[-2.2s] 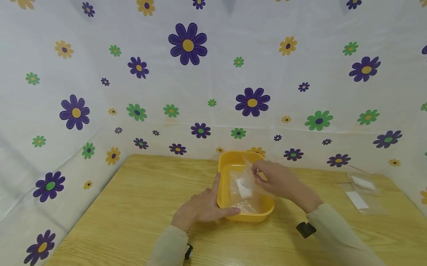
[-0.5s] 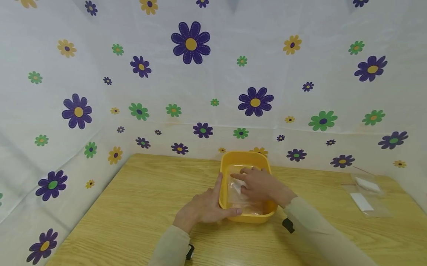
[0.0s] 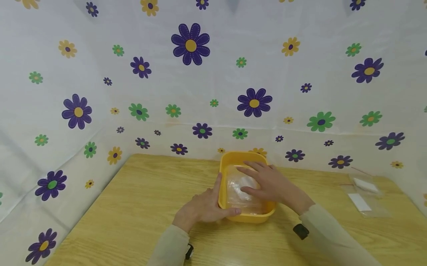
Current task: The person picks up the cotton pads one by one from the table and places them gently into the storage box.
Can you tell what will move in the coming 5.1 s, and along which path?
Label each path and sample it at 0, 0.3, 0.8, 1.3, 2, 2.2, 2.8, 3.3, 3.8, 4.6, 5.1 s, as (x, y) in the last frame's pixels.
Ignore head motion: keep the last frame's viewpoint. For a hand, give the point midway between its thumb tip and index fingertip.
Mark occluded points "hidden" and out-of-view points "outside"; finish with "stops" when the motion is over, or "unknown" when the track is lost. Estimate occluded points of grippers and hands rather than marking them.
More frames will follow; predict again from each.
right hand: (240, 178) (249, 179) (279, 176) (310, 174) (338, 175) (345, 173) (357, 172) (362, 174) (364, 179) (353, 185) (354, 188)

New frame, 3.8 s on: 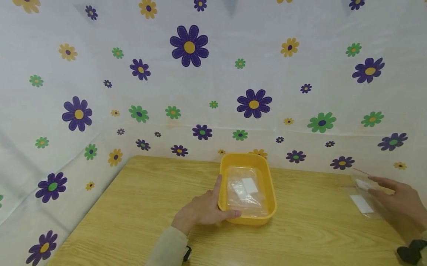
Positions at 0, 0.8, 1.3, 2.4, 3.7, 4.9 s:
cotton pad in clear zip bag: (365, 185) (363, 189) (364, 192) (358, 192) (317, 182) (266, 183)
right hand: (367, 180) (355, 186) (356, 189) (355, 191) (316, 186) (268, 187)

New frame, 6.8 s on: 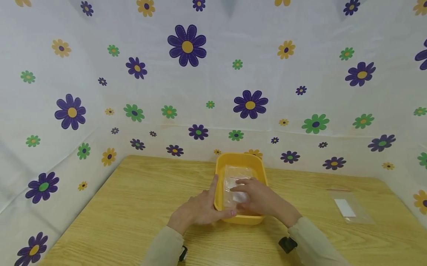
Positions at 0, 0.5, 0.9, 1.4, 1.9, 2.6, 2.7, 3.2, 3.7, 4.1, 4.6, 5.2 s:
right hand: (234, 198) (236, 194) (242, 187) (256, 186) (274, 186) (293, 188) (296, 188) (308, 192) (323, 194) (334, 195) (342, 202) (341, 202)

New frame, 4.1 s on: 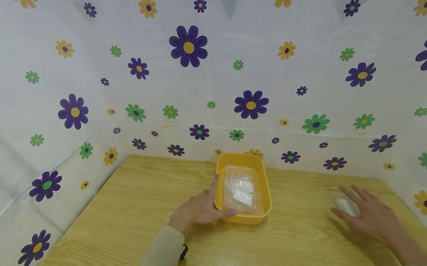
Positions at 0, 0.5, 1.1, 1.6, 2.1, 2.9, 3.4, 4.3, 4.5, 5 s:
cotton pad in clear zip bag: (346, 207) (346, 207) (344, 206) (342, 202) (342, 202) (339, 199) (331, 195) (308, 188) (303, 188) (290, 185)
right hand: (334, 195) (343, 202) (341, 202) (340, 202) (341, 202) (340, 200) (332, 196) (309, 190) (305, 190) (292, 187)

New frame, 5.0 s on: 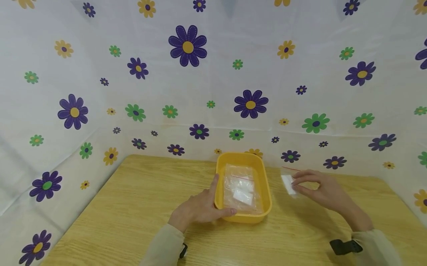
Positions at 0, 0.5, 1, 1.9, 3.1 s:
cotton pad in clear zip bag: (290, 185) (275, 182) (263, 184) (244, 188) (239, 192)
right hand: (292, 186) (277, 183) (266, 184) (248, 191) (238, 199)

